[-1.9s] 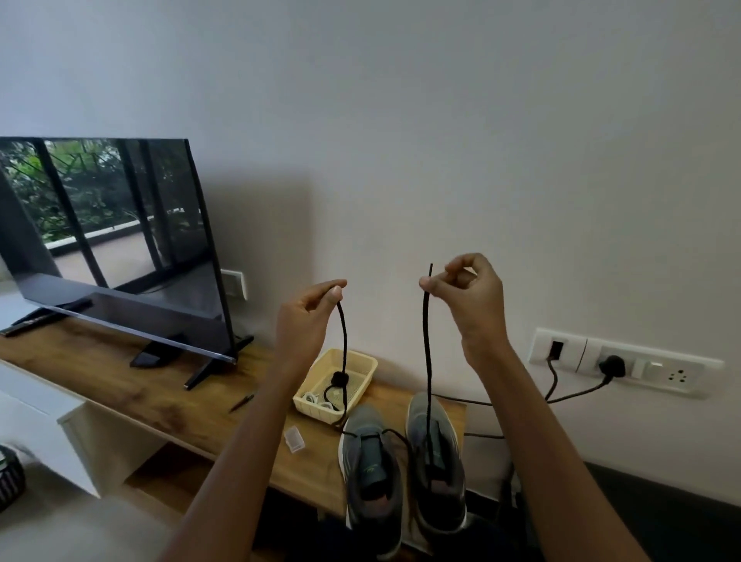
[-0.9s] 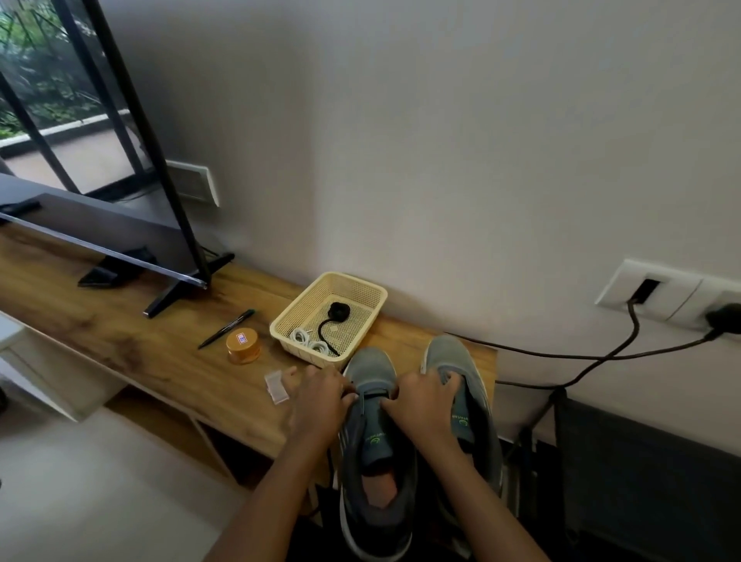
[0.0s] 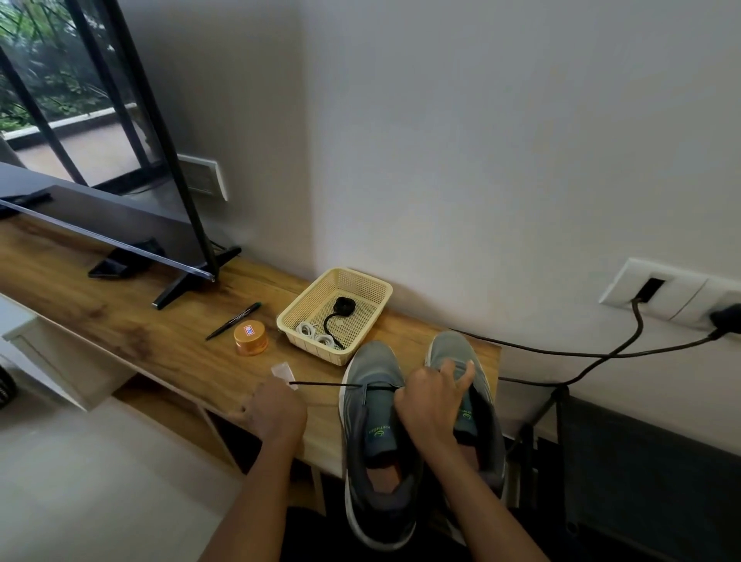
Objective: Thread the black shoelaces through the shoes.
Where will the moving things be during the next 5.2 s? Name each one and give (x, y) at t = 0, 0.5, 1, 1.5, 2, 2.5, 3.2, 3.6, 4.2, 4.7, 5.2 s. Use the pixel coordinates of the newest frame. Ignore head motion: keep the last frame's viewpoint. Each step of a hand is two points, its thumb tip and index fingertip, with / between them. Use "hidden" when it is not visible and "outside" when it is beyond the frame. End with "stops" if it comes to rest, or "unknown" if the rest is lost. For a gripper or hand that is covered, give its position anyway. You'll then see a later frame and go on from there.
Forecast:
black shoelace: (345, 385) (367, 382) (353, 324) (307, 272) (320, 288) (571, 378) (593, 319) (569, 309) (368, 395) (367, 399) (356, 402)
left hand: (287, 393)/(275, 392) (326, 349)/(327, 350) (306, 301)/(318, 294) (103, 135)/(142, 112) outside unknown
right hand: (409, 378)/(410, 390) (396, 349)/(385, 345) (384, 343)/(387, 346) (387, 361)/(389, 361) (474, 239)/(487, 220) unknown

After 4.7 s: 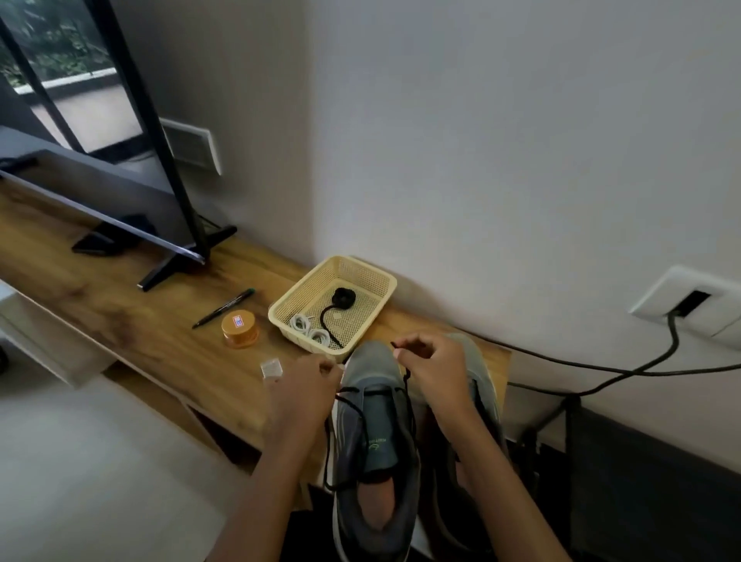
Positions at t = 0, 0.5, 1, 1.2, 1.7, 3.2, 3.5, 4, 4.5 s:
black shoelace: (361, 411) (350, 411) (340, 388) (331, 399) (353, 394) (364, 392) (339, 390) (333, 393) (362, 387)
left hand: (340, 359)/(340, 366) (313, 370)/(316, 332) (341, 374)/(325, 335) (324, 373)/(322, 364) (360, 399)/(356, 395) (347, 382)/(353, 394) (321, 377)/(324, 393) (306, 366)/(312, 348) (340, 386)/(345, 396)
right hand: (394, 349)/(391, 344) (381, 388)/(376, 381) (377, 391)/(371, 386) (375, 395)/(376, 390) (379, 397)/(375, 399) (384, 394)/(380, 380) (400, 391)/(395, 376) (381, 386)/(396, 386) (389, 383)/(400, 386)

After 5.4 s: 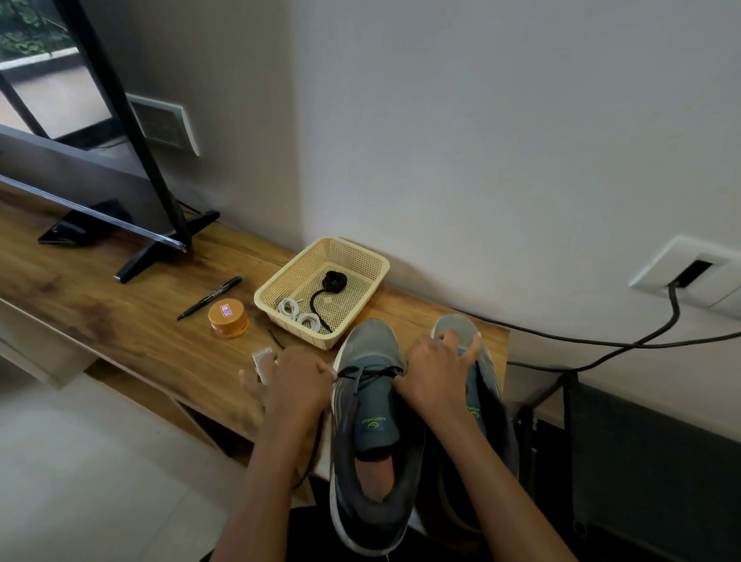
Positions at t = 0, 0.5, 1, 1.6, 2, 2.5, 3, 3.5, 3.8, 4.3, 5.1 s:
black shoelace: (352, 372) (349, 374) (365, 371) (330, 370) (375, 371) (326, 381) (324, 380) (366, 374) (366, 374) (360, 374) (361, 364)
left hand: (331, 369)/(333, 381) (331, 353)/(333, 347) (353, 372)/(354, 380) (249, 353)/(252, 355) (359, 370)/(360, 369) (301, 371)/(299, 384) (281, 371)/(278, 381) (341, 376)/(350, 381) (330, 376)/(356, 372) (343, 366)/(335, 373) (363, 291)/(380, 285)
right hand: (400, 365)/(408, 370) (395, 364)/(406, 366) (406, 365)/(411, 365) (411, 364)/(413, 365) (402, 365)/(412, 365) (403, 364)/(413, 366) (399, 365)/(409, 370) (394, 368)/(403, 371) (400, 366)/(406, 371) (394, 353)/(407, 370) (355, 320)/(349, 314)

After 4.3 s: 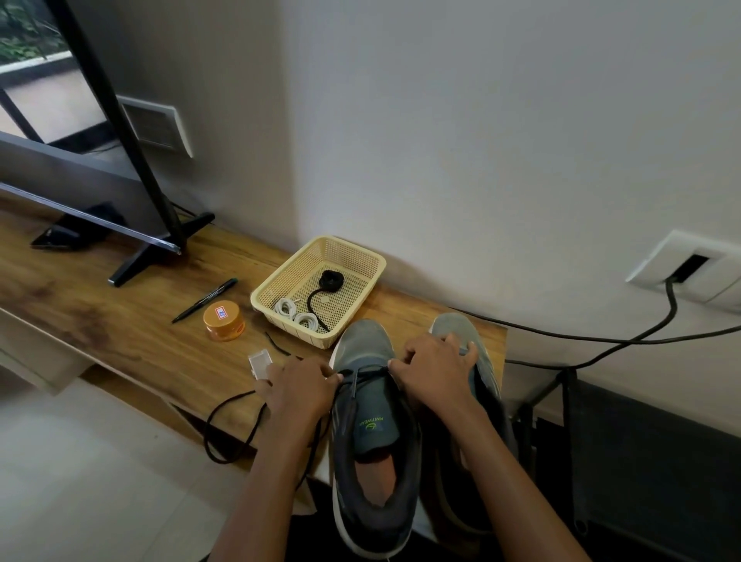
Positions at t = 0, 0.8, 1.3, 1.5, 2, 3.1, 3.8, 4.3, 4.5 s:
black shoelace: (357, 374) (356, 365) (384, 373) (383, 372) (383, 371) (349, 364) (378, 365) stops
left hand: (339, 367)/(332, 374) (358, 291)/(374, 285) (361, 289)/(370, 288) (360, 290)/(368, 314) (368, 298)/(380, 310) (242, 255)/(228, 242) (369, 355)/(370, 371) (367, 371)/(369, 375) (369, 369)/(371, 373)
right hand: (390, 353)/(404, 370) (350, 320)/(343, 314) (366, 315)/(361, 296) (388, 307)/(391, 309) (371, 308)/(369, 299) (400, 363)/(392, 363) (381, 370)/(402, 379) (404, 366)/(399, 368) (403, 367)/(398, 368)

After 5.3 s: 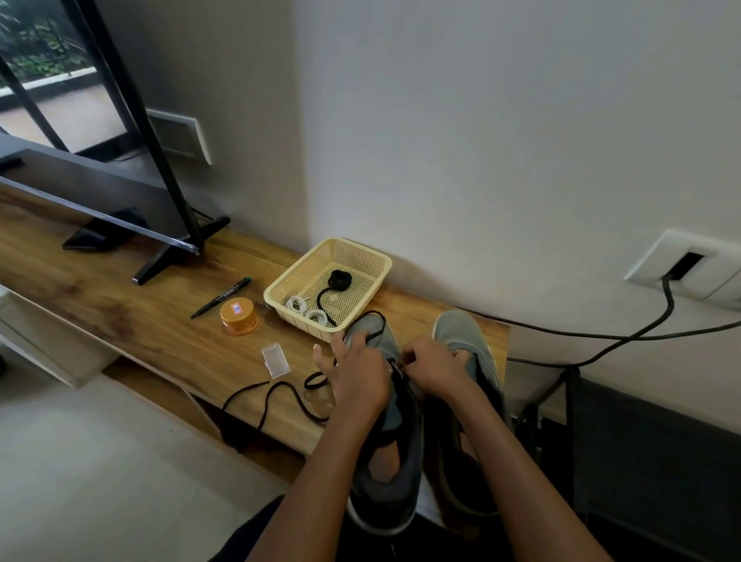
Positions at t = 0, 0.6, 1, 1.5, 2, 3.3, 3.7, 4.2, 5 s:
left hand: (384, 359)/(383, 364) (359, 369)/(375, 350) (349, 351)/(340, 336) (346, 367)/(346, 380) (356, 359)/(357, 369) (355, 363)/(354, 371) (355, 364)/(353, 378) (351, 358)/(351, 372) (354, 359)/(345, 377)
right hand: (408, 360)/(402, 371) (449, 343)/(444, 342) (438, 335)/(427, 317) (421, 352)/(419, 356) (411, 356)/(405, 356) (426, 342)/(415, 339) (482, 337)/(481, 339) (448, 337)/(444, 341) (435, 346)/(429, 351)

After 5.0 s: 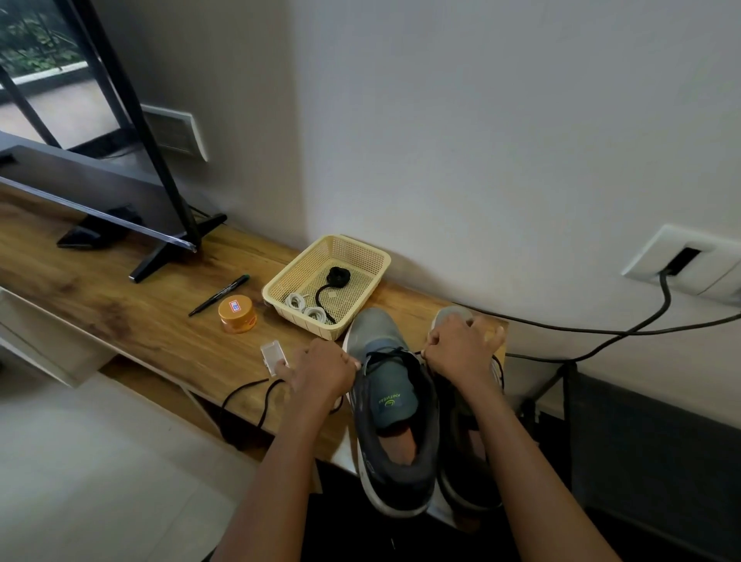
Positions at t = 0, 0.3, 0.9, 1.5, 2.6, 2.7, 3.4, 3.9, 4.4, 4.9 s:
black shoelace: (388, 353) (386, 354) (389, 356) (417, 331) (531, 260) (514, 295) (422, 335) (383, 374) (375, 370) (374, 371)
left hand: (353, 356)/(345, 374) (354, 356)/(356, 367) (350, 361)/(368, 359) (445, 287)/(450, 278) (500, 308)/(496, 291) (494, 274)/(491, 249) (388, 287)/(396, 285) (386, 379)/(367, 372) (355, 375)/(359, 379) (353, 376)/(361, 381)
right hand: (434, 342)/(428, 347) (421, 341)/(413, 348) (421, 347)/(397, 351) (428, 279)/(424, 272) (614, 170)/(635, 128) (554, 204)/(558, 181) (390, 303)/(390, 299) (390, 354)/(388, 363) (382, 357)/(378, 361) (378, 364)/(376, 367)

